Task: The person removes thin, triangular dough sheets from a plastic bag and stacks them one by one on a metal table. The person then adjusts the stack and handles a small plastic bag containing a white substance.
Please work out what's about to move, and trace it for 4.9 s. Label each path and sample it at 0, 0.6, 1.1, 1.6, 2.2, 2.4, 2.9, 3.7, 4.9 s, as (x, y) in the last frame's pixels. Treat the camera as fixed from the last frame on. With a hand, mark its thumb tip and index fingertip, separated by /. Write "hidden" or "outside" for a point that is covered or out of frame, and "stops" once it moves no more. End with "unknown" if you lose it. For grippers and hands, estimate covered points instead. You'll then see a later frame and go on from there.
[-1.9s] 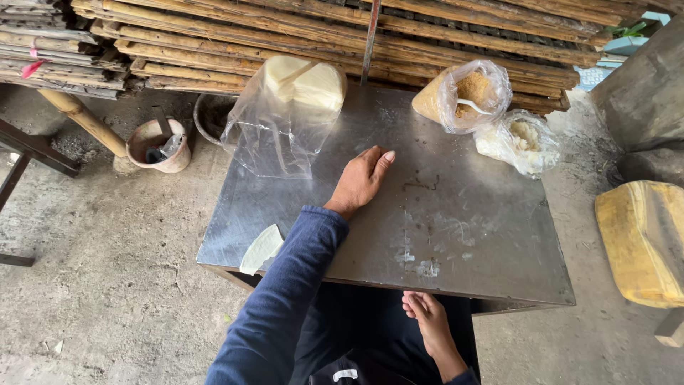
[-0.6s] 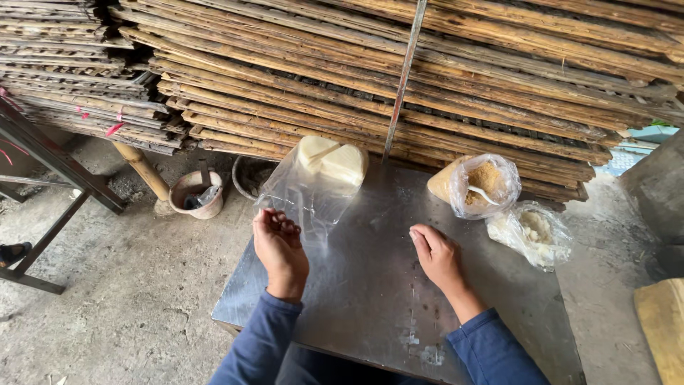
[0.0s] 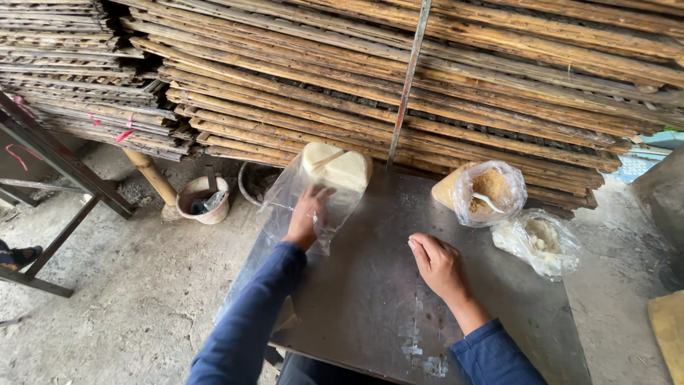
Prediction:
left hand: (323, 213)/(333, 192) (358, 184)/(355, 168) (352, 178)/(357, 175) (357, 176)/(353, 173) (357, 175)/(351, 172) (353, 181)/(354, 171) (356, 185)/(358, 171) (351, 178)/(353, 171) (332, 179)/(327, 170)

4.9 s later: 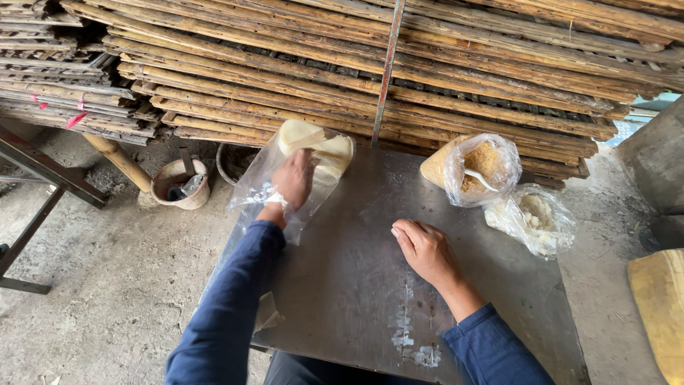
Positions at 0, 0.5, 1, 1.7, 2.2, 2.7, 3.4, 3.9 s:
clear plastic bag of dough sheets: (297, 175) (292, 181) (301, 183) (292, 189) stops
stack of triangular dough sheets: (310, 158) (248, 249) (304, 167) (387, 232) (372, 199) (375, 210) (383, 213) (384, 223)
left hand: (314, 162)/(309, 152) (230, 232)/(239, 218) (297, 181)/(301, 171) (372, 209)/(382, 212) (350, 198)/(381, 209) (345, 197)/(383, 209) (380, 222)/(391, 217) (379, 219)/(390, 214)
right hand: (395, 230)/(397, 227) (394, 230)/(396, 226) (399, 231)/(399, 228) (412, 220)/(408, 198) (378, 217)/(381, 192) (380, 227)/(382, 213) (388, 228)/(392, 215) (401, 215)/(400, 214)

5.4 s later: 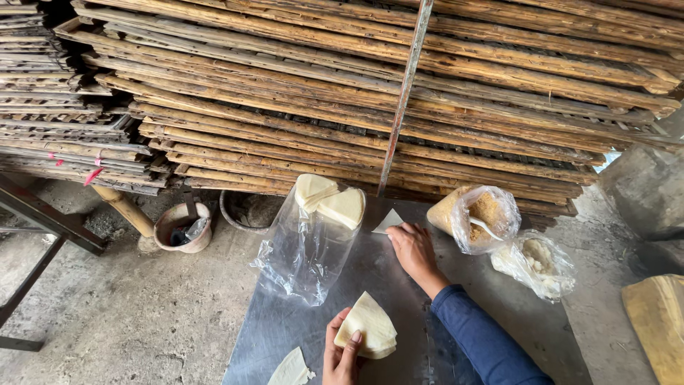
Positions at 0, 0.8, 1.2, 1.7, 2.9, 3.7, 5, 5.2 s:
stack of triangular dough sheets: (368, 326) (367, 317) (369, 325) (378, 330) (382, 335) (367, 322) (383, 340) (383, 338)
thin triangular dough sheet: hidden hidden (377, 331) (396, 260) (386, 227) stops
thin triangular dough sheet: hidden hidden hidden hidden hidden hidden (406, 235) (395, 205)
left hand: (357, 333)/(350, 311) (365, 335)/(361, 305) (373, 343)/(365, 309) (369, 340)/(367, 312) (373, 342)/(371, 316) (367, 339)/(364, 307) (374, 340)/(374, 317) (376, 340)/(374, 318)
right hand: (391, 236)/(388, 233) (376, 343)/(374, 322) (380, 332)/(380, 327) (403, 248)/(399, 244) (390, 239)/(389, 236) (377, 349)/(372, 328) (410, 229)/(408, 229) (403, 206)/(402, 206)

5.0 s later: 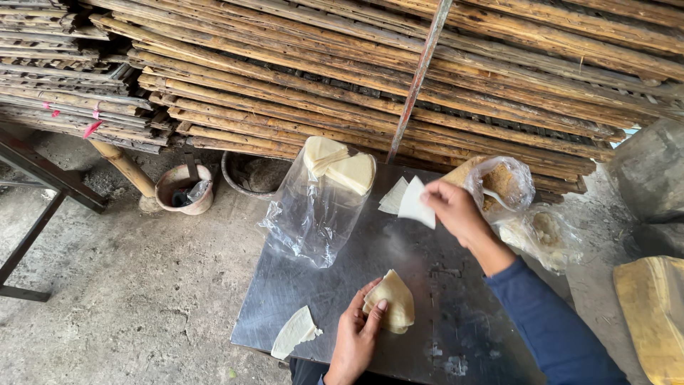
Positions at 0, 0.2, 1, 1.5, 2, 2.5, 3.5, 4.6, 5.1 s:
stack of triangular dough sheets: (392, 303) (392, 301) (392, 304) (391, 299) (381, 292) (387, 307) (392, 304) (386, 294) (381, 295)
thin triangular dough sheet: (417, 203) (407, 173) (396, 202) stops
thin triangular dough sheet: hidden hidden hidden hidden hidden (384, 294) (398, 205) (399, 214) (399, 214)
right hand: (422, 197)/(420, 197) (415, 175)/(414, 174) (396, 214)/(397, 212) (394, 217)/(395, 208) (395, 316)/(391, 295) (397, 297)/(395, 293) (409, 206)/(405, 203) (406, 223)/(405, 213) (388, 321)/(389, 300)

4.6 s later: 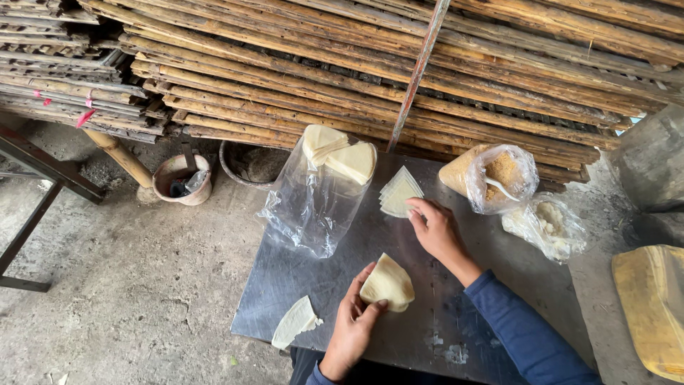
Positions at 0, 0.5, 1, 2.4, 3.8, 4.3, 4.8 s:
stack of triangular dough sheets: (388, 284) (382, 285) (392, 296) (395, 297) (386, 292) (389, 298) (394, 293)
thin triangular dough sheet: hidden hidden (405, 264) (401, 204) (403, 211) stops
thin triangular dough sheet: hidden hidden hidden hidden (394, 294) (387, 282) (421, 175)
right hand: (409, 213)/(407, 203) (390, 311)/(391, 291) (407, 254)/(406, 257) (402, 221)/(401, 215) (403, 297)/(402, 293) (399, 289)/(400, 285) (429, 181)/(429, 179)

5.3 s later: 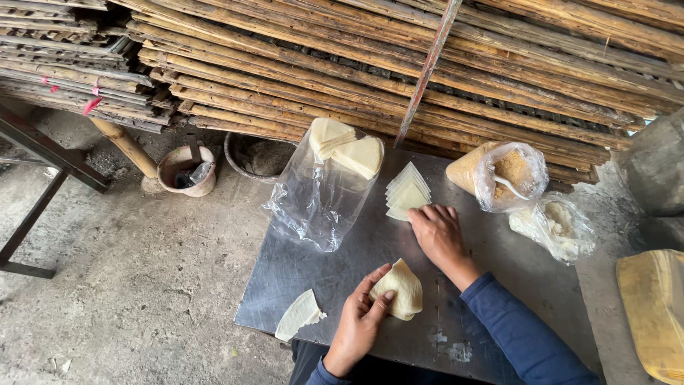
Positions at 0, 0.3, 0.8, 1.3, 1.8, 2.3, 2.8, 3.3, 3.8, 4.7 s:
thin triangular dough sheet: hidden hidden hidden hidden (396, 288) (410, 269) (430, 171) (405, 216) (404, 219) (404, 222)
right hand: (412, 217)/(411, 213) (408, 223)/(407, 217) (410, 225)/(408, 214) (398, 306)/(399, 284) (406, 296)/(404, 289) (417, 266)/(414, 270) (440, 180)/(438, 175) (412, 227)/(407, 219) (407, 235)/(403, 226) (409, 241)/(409, 227)

